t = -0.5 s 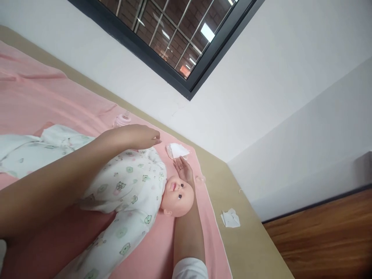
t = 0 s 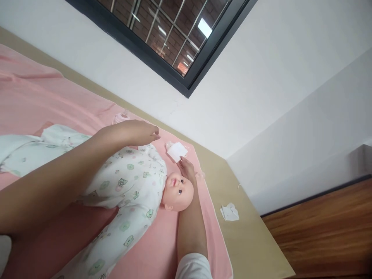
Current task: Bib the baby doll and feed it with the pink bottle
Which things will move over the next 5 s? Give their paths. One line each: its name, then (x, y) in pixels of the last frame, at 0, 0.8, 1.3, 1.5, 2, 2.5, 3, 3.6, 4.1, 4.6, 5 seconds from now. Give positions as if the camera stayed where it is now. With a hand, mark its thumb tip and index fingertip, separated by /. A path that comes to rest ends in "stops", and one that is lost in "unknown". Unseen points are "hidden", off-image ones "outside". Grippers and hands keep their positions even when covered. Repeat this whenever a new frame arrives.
white wipe: (177, 151) (171, 157) (179, 158) (178, 156) (171, 155) (169, 179) (170, 180) (169, 179) (169, 177) (170, 174) (173, 172)
left hand: (158, 135)/(155, 136) (174, 160)/(186, 132) (178, 164)/(172, 159) (185, 163)/(179, 156) (181, 163)/(171, 160) (173, 182)/(167, 176) (171, 183)/(166, 178) (170, 182)/(166, 179) (168, 179)/(165, 176) (169, 175)/(165, 175) (170, 174)/(167, 175)
right hand: (182, 155)/(181, 154) (180, 153)/(177, 141) (193, 156)/(190, 142) (190, 155)/(192, 135) (189, 151)/(193, 134) (180, 165)/(179, 163) stops

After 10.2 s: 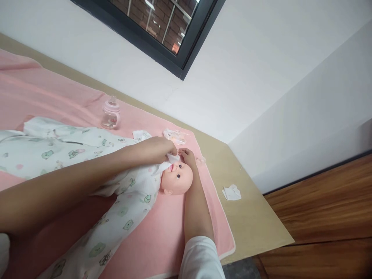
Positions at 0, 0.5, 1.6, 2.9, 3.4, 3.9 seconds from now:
white wipe: (173, 158) (171, 159) (172, 165) (174, 159) (174, 155) (174, 139)
left hand: (162, 158)/(165, 161) (157, 157)/(170, 162) (160, 165)/(165, 169) (163, 157)/(164, 159) (162, 153)/(162, 155) (169, 140)/(167, 143)
right hand: (181, 151)/(179, 150) (181, 152)/(179, 151) (181, 151)/(179, 150) (180, 151)/(179, 150) (181, 151)/(179, 151) (183, 143)/(181, 141)

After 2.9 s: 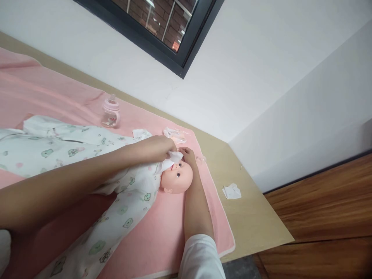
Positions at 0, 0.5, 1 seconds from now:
white wipe: (174, 157) (174, 153) (174, 138)
left hand: (163, 155)/(164, 157) (163, 151)/(163, 154) (169, 138)/(167, 141)
right hand: (180, 150)/(179, 149) (181, 150)/(179, 149) (183, 142)/(181, 139)

